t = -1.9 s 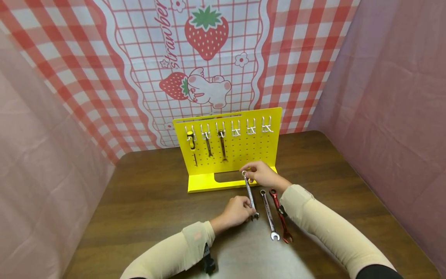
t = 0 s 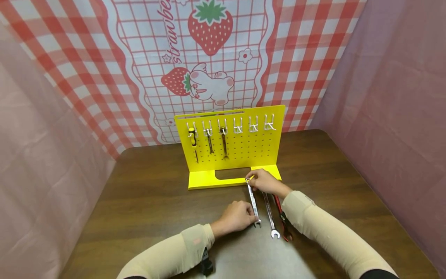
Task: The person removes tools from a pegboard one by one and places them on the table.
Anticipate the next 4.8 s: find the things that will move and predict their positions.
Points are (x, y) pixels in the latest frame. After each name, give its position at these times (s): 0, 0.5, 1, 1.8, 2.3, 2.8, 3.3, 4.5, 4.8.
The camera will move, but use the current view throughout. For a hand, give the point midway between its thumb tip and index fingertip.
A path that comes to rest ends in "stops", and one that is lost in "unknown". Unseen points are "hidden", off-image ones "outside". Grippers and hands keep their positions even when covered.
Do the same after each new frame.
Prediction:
medium silver combination wrench: (254, 203) (253, 203) (253, 203) (254, 206) (255, 209) stops
left hand: (259, 218) (259, 219) (259, 219) (260, 221) (260, 223) (261, 224) (261, 222) (231, 154) (231, 155)
right hand: (251, 180) (251, 181) (251, 181) (253, 183) (254, 187) (256, 189) (255, 188) (230, 132) (227, 131)

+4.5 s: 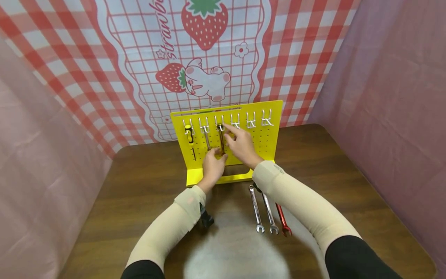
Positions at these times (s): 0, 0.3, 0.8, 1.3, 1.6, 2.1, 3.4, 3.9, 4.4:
gold combination wrench: (222, 140) (222, 141) (222, 143) (223, 146) (224, 149) (226, 151) (240, 198) (240, 201) (240, 202)
left hand: (228, 151) (228, 152) (228, 154) (230, 159) (232, 162) (234, 167) (248, 217) (246, 221) (245, 222)
right hand: (227, 129) (224, 128) (223, 128) (225, 129) (225, 130) (226, 130) (241, 175) (241, 179) (242, 181)

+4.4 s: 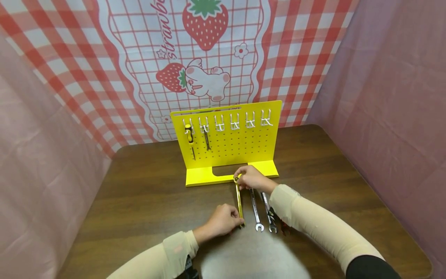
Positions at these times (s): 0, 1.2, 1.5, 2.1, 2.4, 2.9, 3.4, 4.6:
left hand: (245, 221) (246, 223) (246, 223) (246, 223) (246, 223) (246, 223) (244, 219) (243, 212)
right hand: (241, 180) (241, 183) (241, 185) (241, 187) (242, 189) (241, 186) stops

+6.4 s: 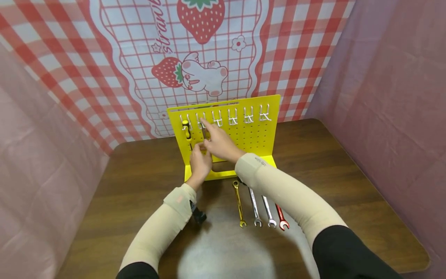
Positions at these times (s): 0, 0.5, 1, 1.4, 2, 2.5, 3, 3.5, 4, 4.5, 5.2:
small silver combination wrench: (204, 135) (205, 138) (206, 141) (206, 148) (221, 177) (225, 194) (226, 198) (225, 200) stops
left hand: (212, 145) (212, 148) (213, 154) (214, 159) (228, 187) (230, 207) (230, 211) (230, 213) (231, 214) (231, 214) (221, 182)
right hand: (207, 129) (207, 127) (206, 128) (204, 131) (219, 158) (227, 176) (228, 180) (227, 181) (228, 184) (228, 185) (217, 166)

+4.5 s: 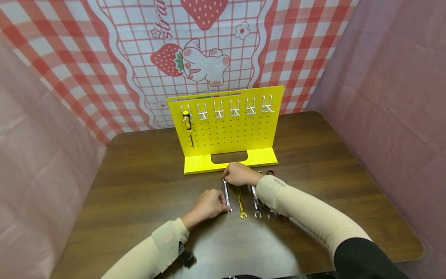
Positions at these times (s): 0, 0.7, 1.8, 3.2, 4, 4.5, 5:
yellow and black screwdriver: (189, 129) (189, 129) (189, 129) (187, 134) (193, 149) (209, 182) (215, 191)
left hand: (232, 207) (222, 175) (197, 143) (197, 150) (202, 164) (215, 189) (220, 198)
right hand: (228, 178) (218, 159) (196, 124) (189, 120) (194, 133) (212, 164) (218, 173)

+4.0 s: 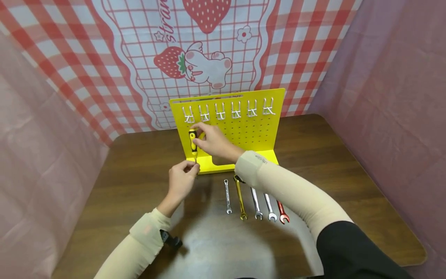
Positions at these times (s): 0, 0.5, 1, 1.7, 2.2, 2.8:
yellow and black screwdriver: (194, 150) (210, 183) (216, 192) stops
left hand: (204, 165) (216, 190) (221, 199) (222, 201) (220, 196) (216, 193)
right hand: (196, 134) (214, 165) (220, 174) (221, 175) (220, 172) (225, 170)

